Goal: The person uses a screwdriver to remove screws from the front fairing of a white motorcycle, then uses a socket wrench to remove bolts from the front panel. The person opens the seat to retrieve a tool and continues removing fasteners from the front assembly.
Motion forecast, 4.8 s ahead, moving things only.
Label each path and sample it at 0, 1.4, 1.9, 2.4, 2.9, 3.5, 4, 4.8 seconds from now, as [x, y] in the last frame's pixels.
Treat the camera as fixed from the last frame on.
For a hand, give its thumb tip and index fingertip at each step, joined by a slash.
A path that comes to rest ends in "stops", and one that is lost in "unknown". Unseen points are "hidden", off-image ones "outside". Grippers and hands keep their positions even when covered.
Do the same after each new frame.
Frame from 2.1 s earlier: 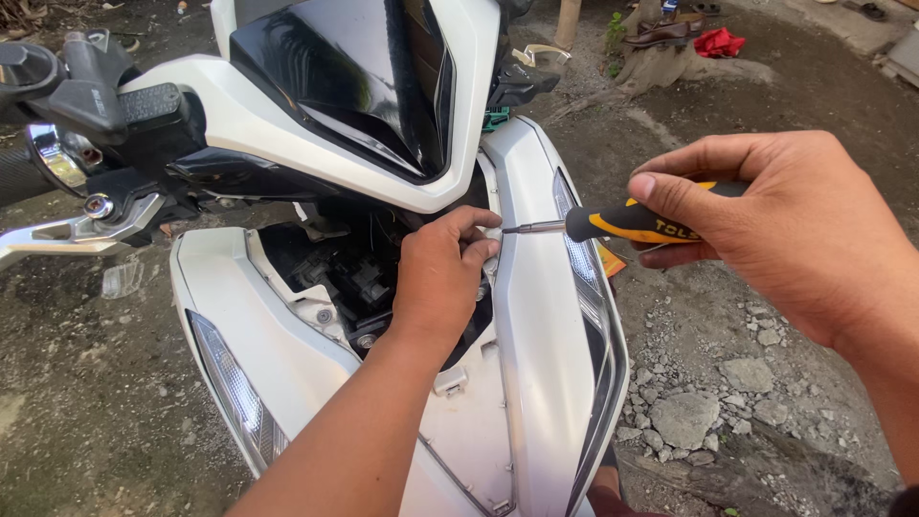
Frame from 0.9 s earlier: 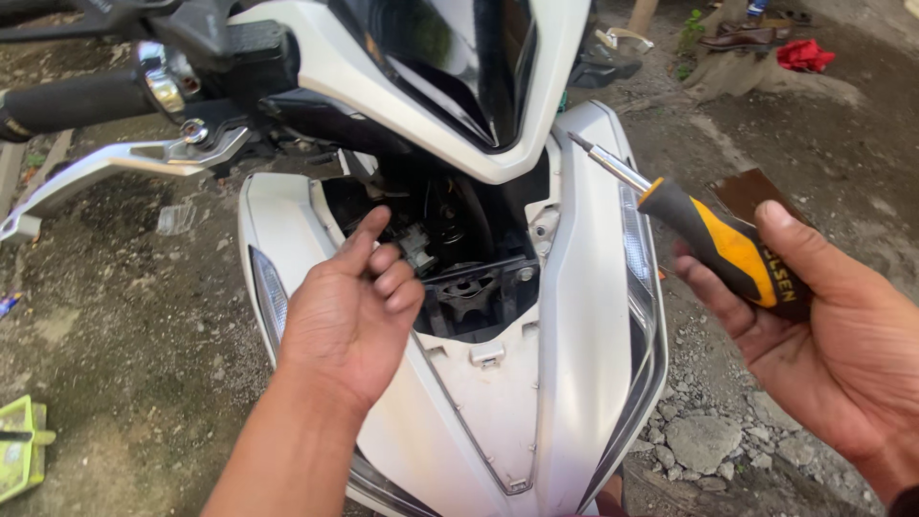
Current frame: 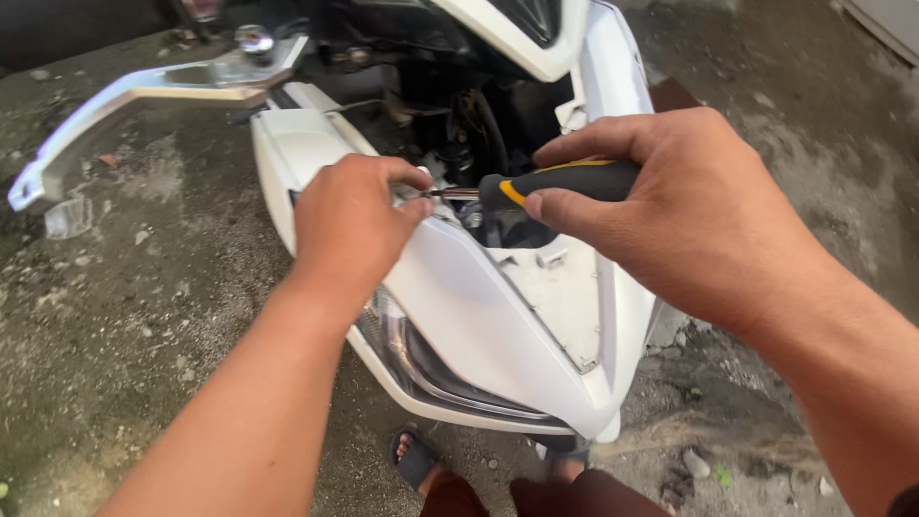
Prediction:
black and yellow screwdriver: [538, 187] [466, 105] [489, 140] [478, 139] [468, 122] [490, 138] [489, 120] [487, 87]
left hand: [435, 206]/[426, 182] [443, 186]/[433, 192] [450, 180]/[441, 172] [455, 194]/[449, 177] [471, 182]/[463, 169] [476, 183]/[462, 171] [470, 180]/[452, 192] [467, 173]/[452, 164]
right hand: [540, 208]/[547, 164] [425, 50]/[466, 128] [476, 161]/[491, 147] [448, 95]/[469, 146] [466, 130]/[497, 150] [491, 135]/[492, 155] [474, 144]/[491, 132] [463, 137]/[467, 98]

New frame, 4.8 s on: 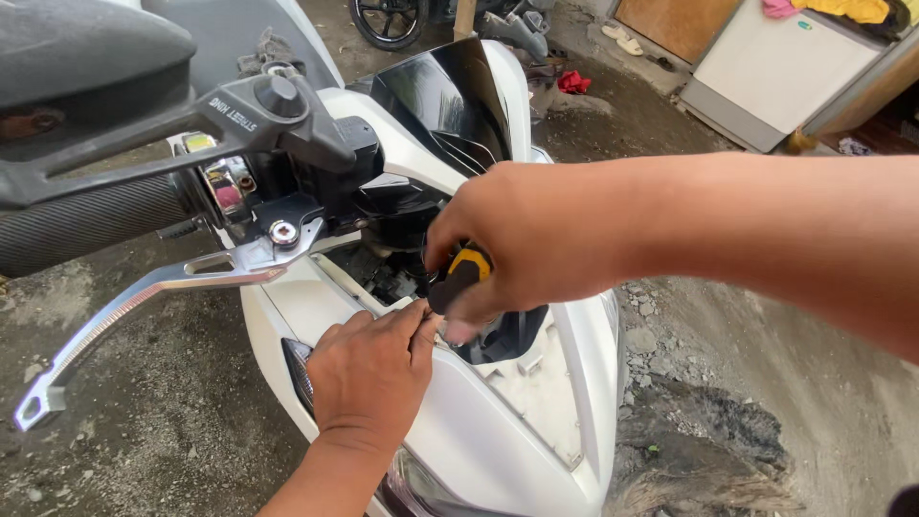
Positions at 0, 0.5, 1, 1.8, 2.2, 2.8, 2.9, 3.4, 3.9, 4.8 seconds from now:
black and yellow screwdriver: [459, 276] [442, 299] [474, 271] [488, 288] [479, 288] [490, 311] [483, 312] [474, 299] [475, 290] [468, 308]
right hand: [449, 329]/[439, 277] [486, 292]/[468, 276] [498, 293]/[497, 256] [508, 301]/[529, 289] [508, 251]/[554, 295] [490, 268]/[544, 316] [492, 283]/[537, 288] [464, 265]/[461, 191] [458, 270]/[529, 235] [504, 314]/[468, 276]

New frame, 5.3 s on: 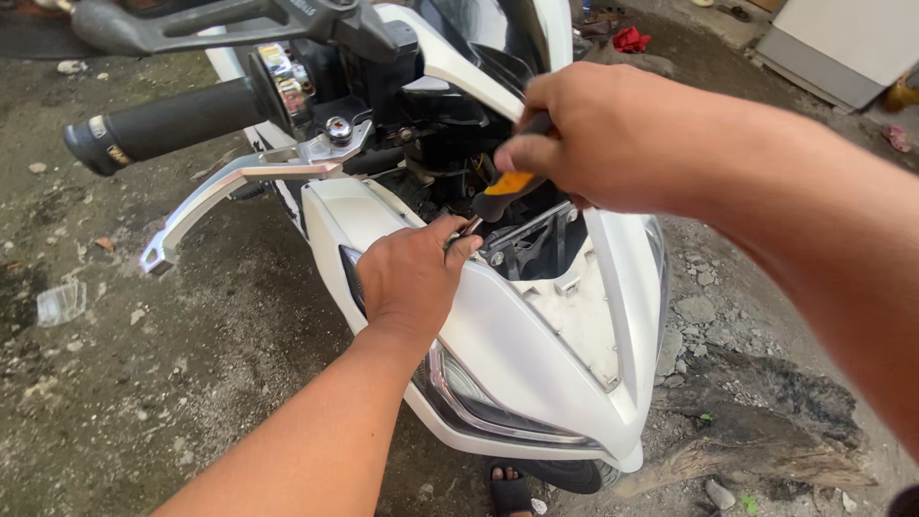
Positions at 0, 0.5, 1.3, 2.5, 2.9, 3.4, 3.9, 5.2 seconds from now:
black and yellow screwdriver: [507, 184] [503, 176] [511, 174] [528, 186] [529, 188] [534, 196] [543, 179] [618, 218]
left hand: [477, 242]/[460, 230] [472, 236]/[454, 233] [478, 239]/[456, 236] [481, 245]/[459, 235] [477, 238]/[463, 233] [482, 245]/[452, 235] [464, 242]/[452, 236] [422, 200]/[434, 221]
right hand: [511, 163]/[549, 183] [488, 134]/[559, 150] [510, 169]/[493, 123] [550, 173]/[560, 135] [550, 195]/[531, 140] [557, 191]/[552, 112] [574, 165]/[561, 76] [700, 240]/[666, 254]

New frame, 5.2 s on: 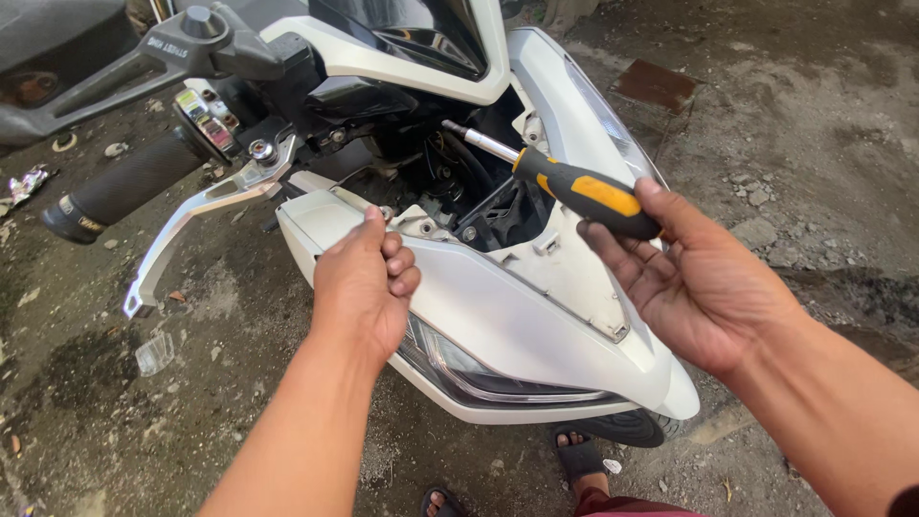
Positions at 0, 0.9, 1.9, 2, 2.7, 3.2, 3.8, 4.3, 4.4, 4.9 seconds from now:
black and yellow screwdriver: [563, 181] [516, 239] [373, 342] [328, 372] [278, 435] [511, 410] outside outside outside outside
small metal screw: hidden [425, 273] hidden hidden hidden hidden outside outside outside [695, 6]
left hand: [372, 205]/[390, 223] [400, 265]/[421, 251] [287, 353]/[337, 311] [247, 366]/[298, 322] [175, 414]/[258, 372] [443, 419]/[470, 387] outside outside outside [695, 6]/[684, 15]
right hand: [648, 186]/[625, 208] [498, 277]/[516, 288] [353, 387]/[349, 357] [301, 416]/[307, 381] [252, 479]/[281, 440] [464, 434]/[469, 413] outside outside outside outside

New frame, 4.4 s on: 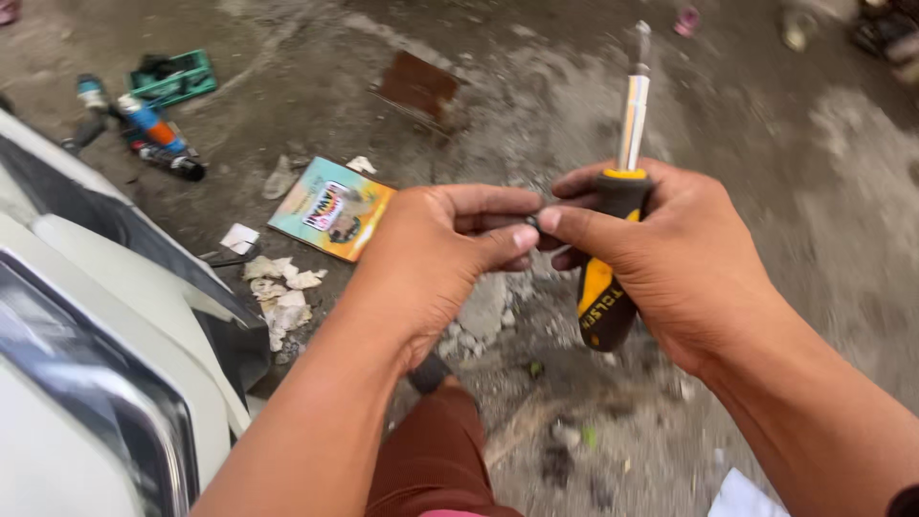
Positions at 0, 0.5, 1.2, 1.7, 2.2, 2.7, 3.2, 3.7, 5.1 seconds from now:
black and yellow screwdriver: [622, 194] [383, 17] [315, 126] [293, 175] [245, 194] [261, 168] [303, 184] [315, 182] [214, 199]
small metal screw: [533, 223] [335, 47] hidden hidden hidden hidden hidden hidden hidden
clear plastic bag of small parts: [345, 224] [345, 224] [345, 224] [270, 179] [221, 191] [226, 156] [228, 143] stops
small clear bottle with black nozzle: hidden hidden hidden [215, 160] [165, 176] [147, 163] stops
left hand: [533, 232]/[542, 201] [329, 52]/[328, 58] [196, 101]/[197, 110] [202, 174]/[202, 180] [204, 187]/[203, 193] [213, 198]/[213, 201] [246, 194]/[245, 194] [277, 198]/[275, 197] [132, 210]/[151, 221]
right hand: [557, 220]/[560, 196] [337, 7]/[337, 19] [283, 110]/[280, 114] [270, 168]/[273, 167] [221, 189]/[222, 190] [242, 161]/[248, 162] [283, 177]/[286, 177] [297, 169]/[306, 166] [121, 144]/[107, 164]

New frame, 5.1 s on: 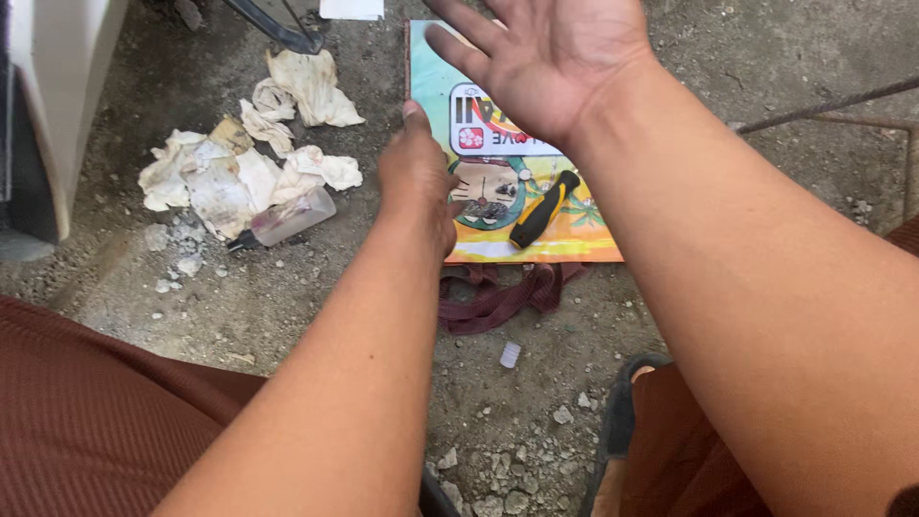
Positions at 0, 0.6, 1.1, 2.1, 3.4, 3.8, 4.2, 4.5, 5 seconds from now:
left hand: [411, 101]/[429, 120] [512, 160]/[514, 162] [444, 222]/[441, 223] outside/[33, 480] outside outside outside outside outside
right hand: outside [576, 192]/[570, 183] [565, 206]/[559, 211] outside/[84, 508] outside outside outside outside outside

